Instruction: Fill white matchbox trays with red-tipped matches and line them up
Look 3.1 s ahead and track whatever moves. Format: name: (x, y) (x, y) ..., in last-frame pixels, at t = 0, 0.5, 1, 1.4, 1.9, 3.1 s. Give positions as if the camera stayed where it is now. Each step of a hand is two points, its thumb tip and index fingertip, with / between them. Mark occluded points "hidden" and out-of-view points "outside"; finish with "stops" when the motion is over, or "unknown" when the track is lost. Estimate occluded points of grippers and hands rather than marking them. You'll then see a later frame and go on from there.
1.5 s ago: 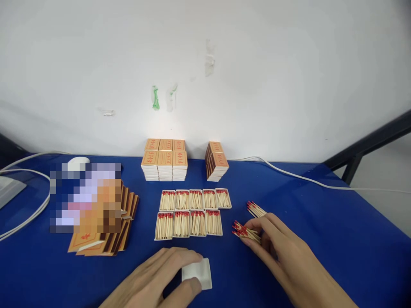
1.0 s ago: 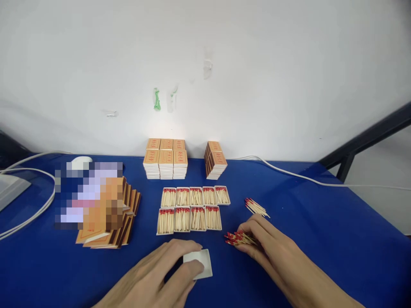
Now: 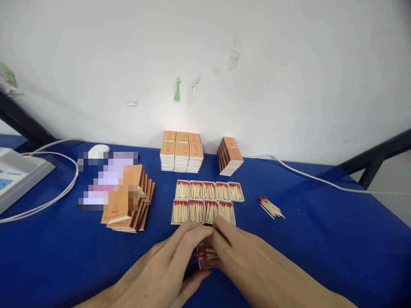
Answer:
white matchbox tray: (209, 256) (214, 251) (216, 250) (219, 251) (219, 250) (220, 255)
bunch of red-tipped matches: (208, 254) (213, 250) (217, 251) (220, 251) (219, 250) (218, 254)
left hand: (200, 261)/(214, 232) (204, 260)/(209, 244) (199, 261)/(216, 256) (206, 262)/(222, 263) (204, 263)/(215, 252) (211, 268)/(211, 248)
right hand: (224, 255)/(214, 259) (216, 253)/(217, 249) (219, 266)/(216, 257) (225, 285)/(216, 244) (226, 260)/(232, 261) (221, 268)/(226, 265)

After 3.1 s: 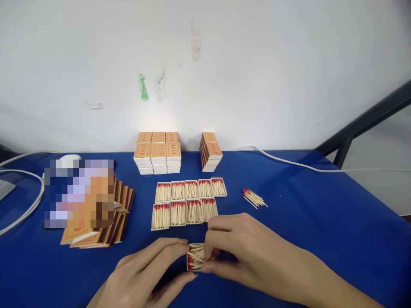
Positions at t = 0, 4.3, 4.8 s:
left hand: (190, 273)/(191, 251) (188, 250)/(176, 196) (189, 273)/(197, 248)
right hand: (201, 271)/(208, 266) (197, 262)/(195, 266) (199, 264)/(200, 273)

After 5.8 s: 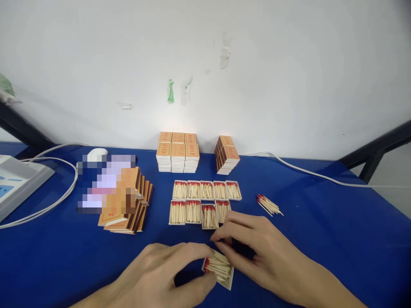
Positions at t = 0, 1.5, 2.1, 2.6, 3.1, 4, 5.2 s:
white matchbox tray: (219, 269) (214, 269) (221, 270) (224, 275) (223, 268) (217, 255) (216, 253)
bunch of red-tipped matches: (218, 268) (214, 268) (218, 269) (223, 275) (223, 269) (216, 255) (216, 253)
small pinch of red-tipped matches: hidden (241, 241) (221, 271) (223, 276) hidden hidden hidden
left hand: (204, 274)/(218, 269) (207, 279)/(209, 269) (205, 277)/(216, 264) (205, 276)/(214, 268) (219, 294)/(214, 264) (189, 264)/(211, 253) (190, 261)/(202, 244)
right hand: (220, 243)/(213, 249) (245, 243)/(250, 252) (233, 272)/(230, 283) (234, 268)/(238, 278) (228, 262)/(230, 272) (220, 252)/(226, 263) (217, 265)/(220, 258)

